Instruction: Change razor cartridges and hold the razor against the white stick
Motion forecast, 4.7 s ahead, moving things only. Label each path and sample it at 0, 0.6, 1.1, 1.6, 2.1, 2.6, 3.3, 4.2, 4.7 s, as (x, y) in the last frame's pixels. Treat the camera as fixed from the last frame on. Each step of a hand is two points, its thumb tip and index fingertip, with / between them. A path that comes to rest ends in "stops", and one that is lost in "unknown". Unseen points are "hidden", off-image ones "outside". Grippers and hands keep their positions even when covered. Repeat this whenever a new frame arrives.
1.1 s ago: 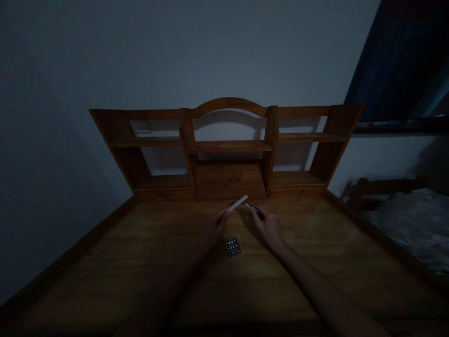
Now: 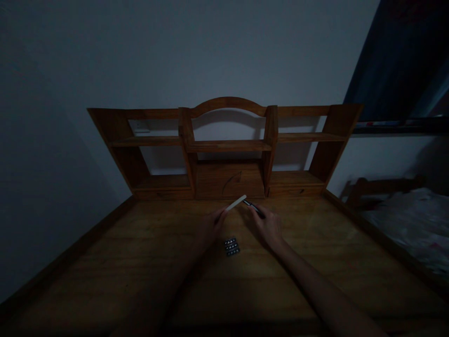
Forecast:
black and silver razor: (255, 208) (255, 208) (255, 207) (256, 208) (255, 206) (256, 207) (253, 207) (264, 205) (265, 208)
right hand: (252, 209)/(250, 204) (252, 209)/(251, 203) (253, 208)/(251, 203) (253, 208)/(252, 203) (253, 208)/(251, 203) (254, 208)/(252, 202) (252, 210)/(250, 205) (265, 201)/(268, 208) (270, 201)/(272, 210)

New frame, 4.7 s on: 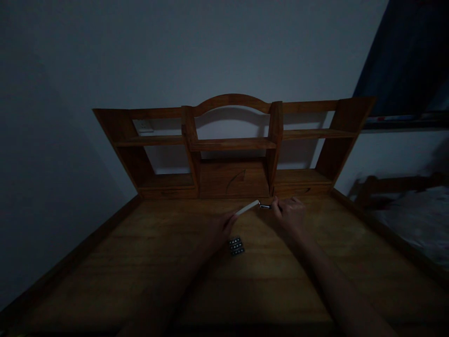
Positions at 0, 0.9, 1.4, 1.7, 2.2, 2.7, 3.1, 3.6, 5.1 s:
black and silver razor: (270, 207) (267, 210) (266, 211) (266, 211) (267, 209) (268, 208) (268, 208) (264, 208) (260, 212)
right hand: (275, 200)/(277, 209) (271, 203)/(274, 211) (270, 203)/(272, 212) (270, 203)/(271, 212) (272, 202)/(272, 211) (273, 201)/(273, 210) (272, 201)/(272, 211) (269, 202)/(272, 218) (255, 209)/(264, 223)

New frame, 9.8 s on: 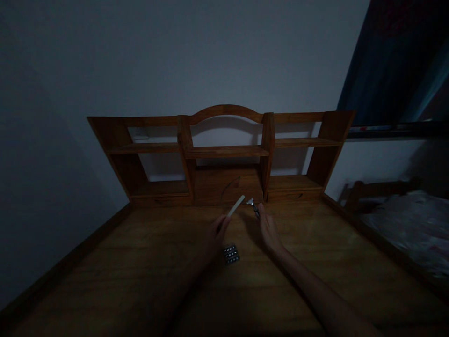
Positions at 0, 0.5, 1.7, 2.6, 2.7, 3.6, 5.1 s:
left hand: (229, 219)/(233, 221) (229, 219)/(233, 221) (228, 219)/(232, 222) (229, 220)/(233, 221) (228, 219)/(232, 221) (228, 219)/(232, 221) (230, 222)/(234, 231)

